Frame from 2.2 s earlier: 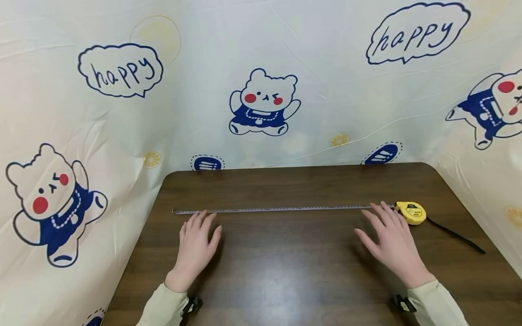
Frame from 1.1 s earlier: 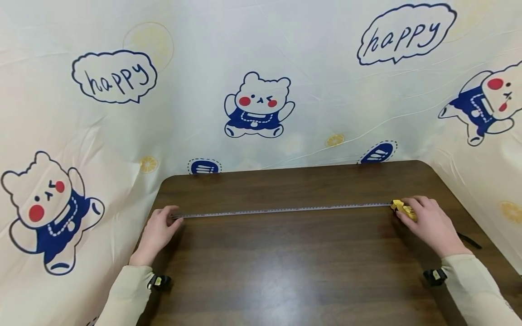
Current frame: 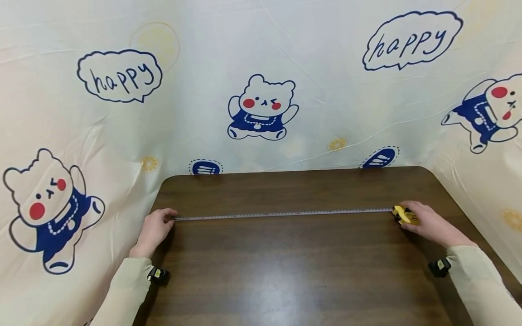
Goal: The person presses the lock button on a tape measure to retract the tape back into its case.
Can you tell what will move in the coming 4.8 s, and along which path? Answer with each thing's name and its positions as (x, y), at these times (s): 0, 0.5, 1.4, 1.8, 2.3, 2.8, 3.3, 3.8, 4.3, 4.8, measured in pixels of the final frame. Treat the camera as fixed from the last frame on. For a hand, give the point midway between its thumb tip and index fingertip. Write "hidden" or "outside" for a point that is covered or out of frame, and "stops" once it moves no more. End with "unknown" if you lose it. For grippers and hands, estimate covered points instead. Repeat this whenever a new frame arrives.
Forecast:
yellow and black tape measure: (407, 216) (409, 217) (414, 216) (418, 216) (416, 220) (412, 221) (405, 220) (401, 221) (395, 221) (389, 221)
left hand: (166, 219) (165, 223) (162, 223) (163, 222) (163, 223) (166, 224) (170, 224) (175, 224) (180, 224) (184, 224)
right hand: (394, 216) (394, 221) (402, 225) (408, 228) (402, 221) (399, 222) (394, 221) (388, 221) (383, 222) (375, 223)

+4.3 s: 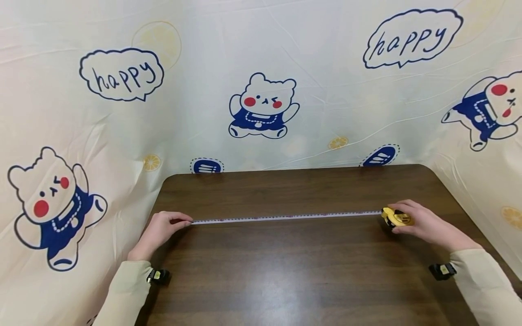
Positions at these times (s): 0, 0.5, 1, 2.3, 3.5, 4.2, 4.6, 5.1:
yellow and black tape measure: (396, 218) (389, 219) (386, 219) (377, 219) (370, 218) (365, 217) (360, 218) (355, 218)
left hand: (182, 222) (186, 222) (187, 221) (196, 221) (207, 219) (214, 218) (217, 218) (222, 218)
right hand: (384, 220) (376, 220) (373, 221) (363, 221) (357, 220) (352, 219) (347, 219) (342, 220)

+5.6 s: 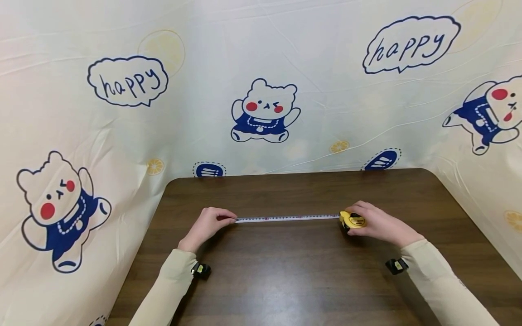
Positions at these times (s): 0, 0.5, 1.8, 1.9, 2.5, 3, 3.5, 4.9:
yellow and black tape measure: (352, 222) (349, 223) (338, 222) (338, 222) (332, 222) (327, 222) (323, 224) (315, 227)
left hand: (228, 221) (232, 221) (245, 219) (247, 219) (252, 219) (257, 219) (261, 220) (272, 222)
right hand: (340, 223) (336, 224) (326, 224) (325, 224) (318, 223) (314, 223) (311, 225) (302, 227)

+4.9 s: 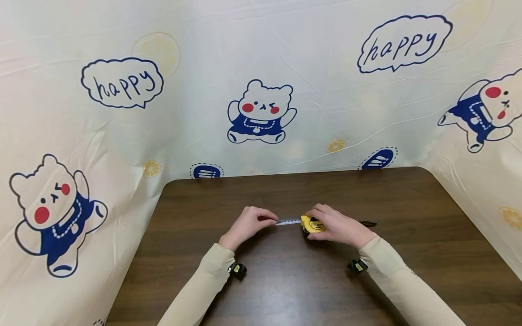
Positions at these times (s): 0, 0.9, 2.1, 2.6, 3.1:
yellow and black tape measure: (312, 226) (307, 228) (303, 230) (312, 231) (334, 223)
left hand: (270, 222) (276, 224) (284, 224) (270, 227) (246, 226)
right hand: (300, 227) (295, 230) (290, 233) (299, 233) (322, 224)

